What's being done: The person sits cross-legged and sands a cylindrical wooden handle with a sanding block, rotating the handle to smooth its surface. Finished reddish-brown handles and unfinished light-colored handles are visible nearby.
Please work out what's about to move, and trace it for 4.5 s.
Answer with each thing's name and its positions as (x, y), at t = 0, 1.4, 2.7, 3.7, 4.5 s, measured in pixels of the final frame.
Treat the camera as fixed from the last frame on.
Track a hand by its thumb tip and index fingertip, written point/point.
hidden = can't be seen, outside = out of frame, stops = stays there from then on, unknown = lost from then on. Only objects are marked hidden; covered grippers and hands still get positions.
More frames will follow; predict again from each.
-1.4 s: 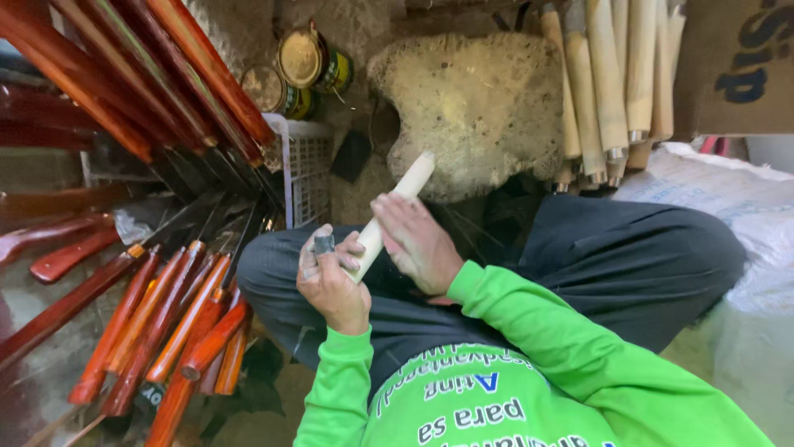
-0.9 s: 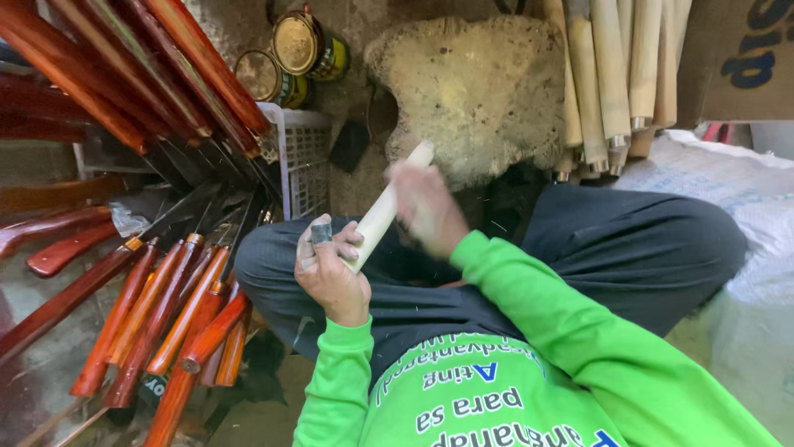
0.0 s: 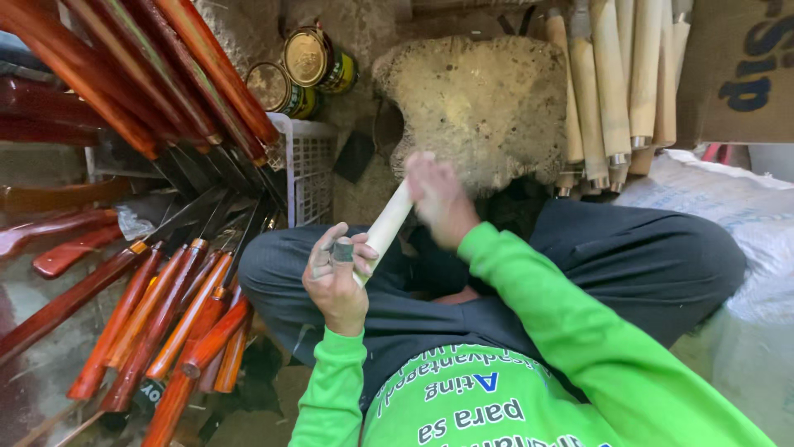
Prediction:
pale cylindrical wooden handle: (390, 220) (384, 217) (387, 218) (382, 218) (412, 199)
left hand: (346, 243)/(346, 227) (321, 240)/(329, 230) (340, 240)/(344, 224) (326, 240)/(333, 229) (409, 263)/(376, 215)
right hand: (403, 208)/(390, 161) (403, 222)/(387, 167) (396, 210)/(384, 161) (397, 206)/(383, 166) (445, 168)/(433, 148)

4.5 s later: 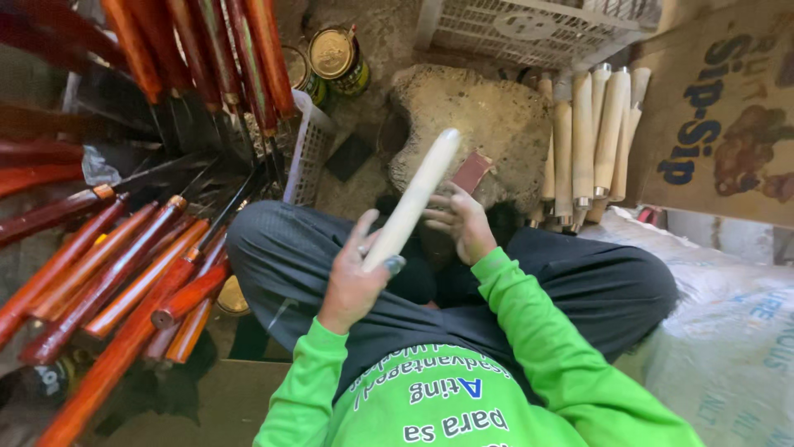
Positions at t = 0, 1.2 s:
pale cylindrical wooden handle: (412, 202) (463, 190)
left hand: (399, 262)/(373, 212) (439, 262)/(446, 239)
right hand: (451, 179)/(437, 162) (484, 180)/(426, 174)

